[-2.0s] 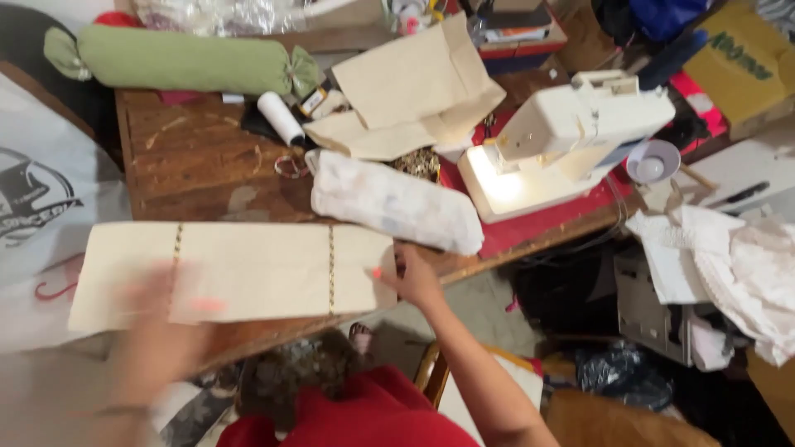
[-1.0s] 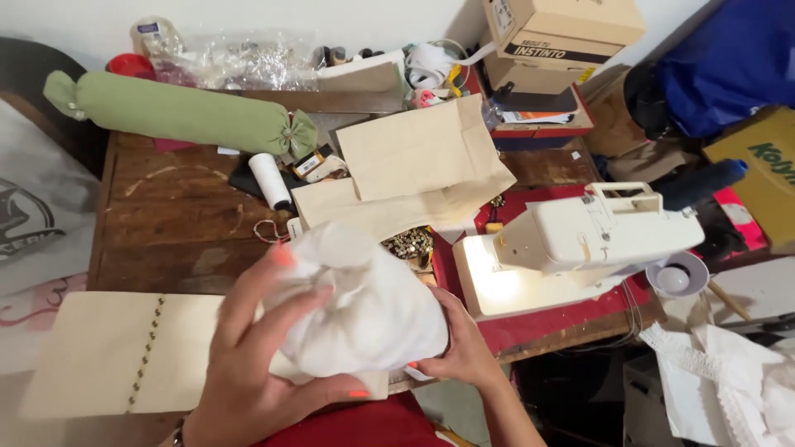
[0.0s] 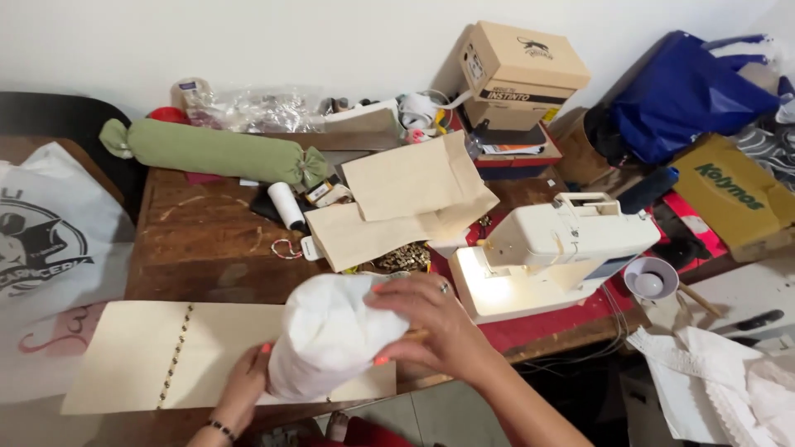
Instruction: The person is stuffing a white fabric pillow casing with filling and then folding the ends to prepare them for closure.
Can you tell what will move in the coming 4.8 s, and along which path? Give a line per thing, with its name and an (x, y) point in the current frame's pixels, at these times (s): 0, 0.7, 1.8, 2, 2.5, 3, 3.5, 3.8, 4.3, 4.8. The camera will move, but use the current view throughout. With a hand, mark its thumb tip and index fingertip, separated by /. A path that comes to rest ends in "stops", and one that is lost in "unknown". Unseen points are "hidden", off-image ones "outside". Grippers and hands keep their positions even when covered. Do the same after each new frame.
white stuffed pillow casing: (333, 335) (330, 349) (349, 406) (354, 395) (333, 387) (329, 395) (330, 387) (330, 375) (327, 373) (345, 344)
left hand: (269, 346)/(273, 352) (355, 383)/(329, 286) outside/(365, 340) outside/(338, 323) outside/(332, 332) outside/(337, 342) (367, 430)/(340, 340) (353, 425)/(322, 318) (365, 409)/(330, 327) (328, 427)/(288, 310)
right hand: (381, 370)/(375, 304) (349, 382)/(343, 351) outside/(358, 411) outside/(359, 397) (352, 381)/(350, 367) (361, 418)/(346, 394) outside/(336, 391) outside/(339, 378) (350, 440)/(336, 380) (385, 361)/(358, 330)

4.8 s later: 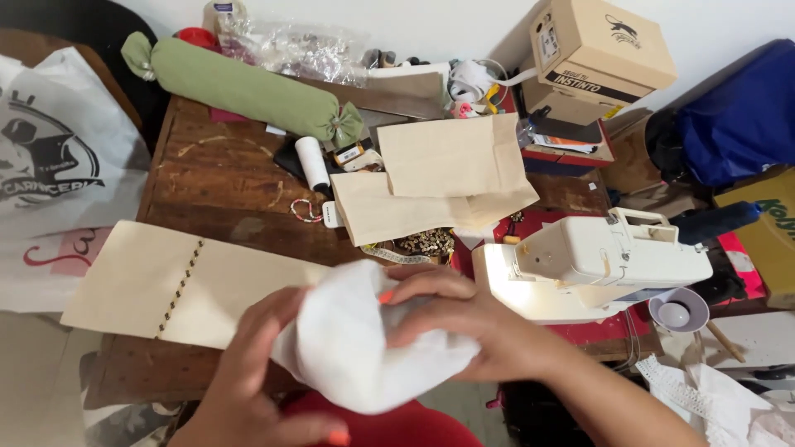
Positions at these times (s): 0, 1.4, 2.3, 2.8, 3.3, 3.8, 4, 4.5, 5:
white stuffed pillow casing: (366, 338) (391, 377) (392, 357) (404, 355) (410, 353) (413, 349) (392, 360) (382, 344) (380, 347)
left hand: (336, 426)/(308, 287) outside/(349, 292) (398, 406)/(389, 279) (421, 405)/(409, 295) (430, 406)/(414, 295) (376, 421)/(373, 272) (379, 427)/(355, 279) (394, 389)/(388, 301) (372, 411)/(356, 359)
right hand: (410, 368)/(386, 329) (431, 353)/(411, 304) (434, 446)/(403, 369) (421, 394)/(424, 379) (407, 362)/(396, 293) (444, 343)/(406, 271) (429, 362)/(377, 296) (398, 346)/(394, 286) (420, 416)/(395, 359)

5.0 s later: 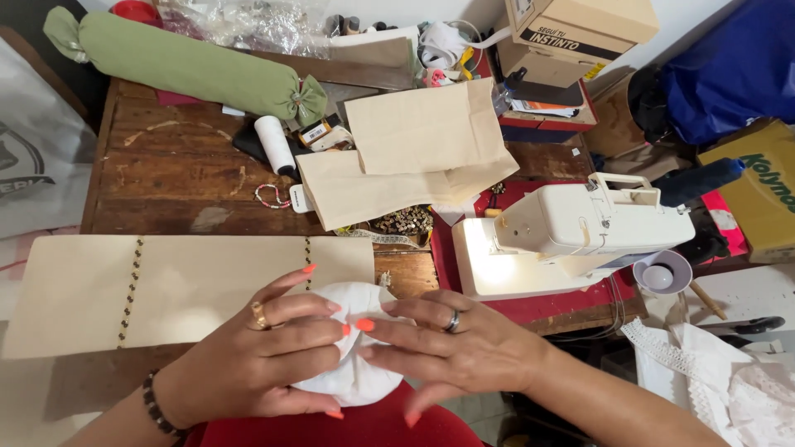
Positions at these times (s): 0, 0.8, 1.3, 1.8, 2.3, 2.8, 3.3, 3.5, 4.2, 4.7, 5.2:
white stuffed pillow casing: (354, 344) (348, 341) (354, 343) (360, 340) (345, 362) (355, 357) (349, 352) (352, 328) (348, 319) (271, 322) (259, 324)
left hand: (348, 413)/(328, 359) (349, 392)/(364, 363) (342, 380)/(351, 374) (362, 416)/(297, 277) (358, 429)/(340, 283) (368, 427)/(354, 288) (350, 395)/(357, 280) (355, 400)/(349, 259) (356, 365)/(348, 268) (337, 355)/(352, 271) (350, 356)/(345, 281)
right hand: (399, 414)/(370, 356) (371, 345)/(358, 293) (361, 340)/(355, 297) (364, 321)/(386, 289) outside/(361, 370) (386, 410)/(361, 362) (389, 358)/(359, 326) (388, 412)/(355, 388) (355, 386)/(357, 333) (410, 333)/(408, 311) (399, 333)/(387, 322)

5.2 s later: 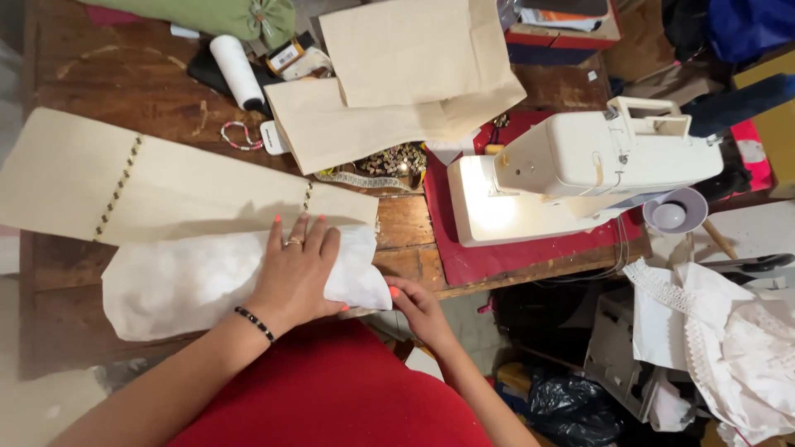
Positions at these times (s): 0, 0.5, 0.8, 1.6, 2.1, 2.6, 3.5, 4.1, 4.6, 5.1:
white stuffed pillow casing: (242, 279) (237, 284) (237, 282) (234, 297) (226, 288) (258, 290) (342, 319) (337, 313) (342, 292) (343, 282)
left hand: (342, 308)/(332, 231) (344, 299)/(339, 227) (348, 304)/(339, 230) (355, 306)/(352, 247) (258, 346)/(277, 239) (296, 310)/(302, 214) (322, 341)/(315, 323) (337, 399)/(326, 323) (301, 295)/(310, 314) (322, 305)/(341, 308)
right hand: (393, 284)/(381, 272) (368, 263)/(370, 259) (375, 276)/(369, 264) (355, 284)/(344, 278) (370, 297)/(357, 265) (344, 329)/(339, 259) (360, 324)/(364, 303) (366, 385)/(359, 321) (374, 306)/(356, 303) (362, 275)/(340, 220)

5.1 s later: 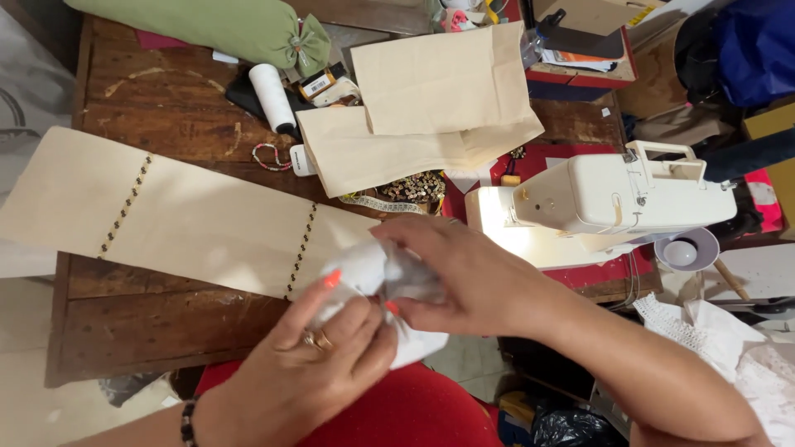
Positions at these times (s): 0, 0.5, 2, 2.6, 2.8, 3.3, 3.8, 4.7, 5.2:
white stuffed pillow casing: (379, 304) (380, 308) (391, 286) (380, 287) (383, 293) (376, 306) (371, 298) (388, 304) (383, 305)
left hand: (358, 325)/(376, 329) (375, 322)/(376, 331) (376, 304)/(385, 291) (378, 311)/(397, 303) (371, 313)/(370, 328) (370, 370)/(373, 278) (381, 364)/(394, 247) (373, 374)/(368, 231) (384, 376)/(371, 231)
right hand: (398, 299)/(379, 245) (382, 299)/(377, 267) (446, 283)/(444, 264) (431, 303)/(415, 304) (417, 319)/(396, 315) (422, 329)/(407, 313) (401, 387)/(375, 311) (406, 379)/(398, 317) (400, 356)/(382, 300)

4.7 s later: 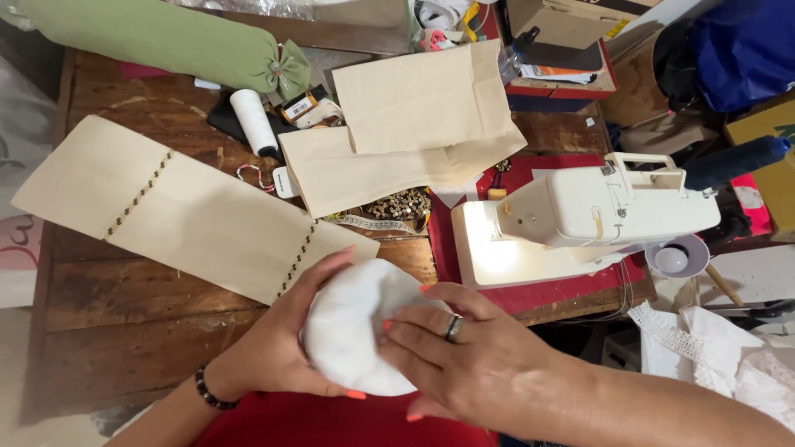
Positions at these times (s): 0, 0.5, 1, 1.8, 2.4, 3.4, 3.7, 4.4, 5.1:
white stuffed pillow casing: (366, 328) (363, 327) (355, 350) (364, 350) (378, 344) (381, 340) (386, 336) (378, 326) (373, 360)
left hand: (353, 401)/(347, 252) (363, 403)/(350, 252) (345, 436)/(317, 271) (383, 388)/(341, 268) (396, 409)/(385, 279) (412, 414)/(399, 283) (400, 394)/(380, 272) (397, 392)/(407, 378) (382, 384)/(381, 392)
right hand: (384, 406)/(376, 342) (383, 379)/(363, 323) (402, 322)/(371, 333) (364, 446)/(352, 335) outside/(370, 337) (404, 354)/(395, 348) (429, 385)/(402, 367) (428, 311)/(401, 269) (394, 348)/(358, 307)

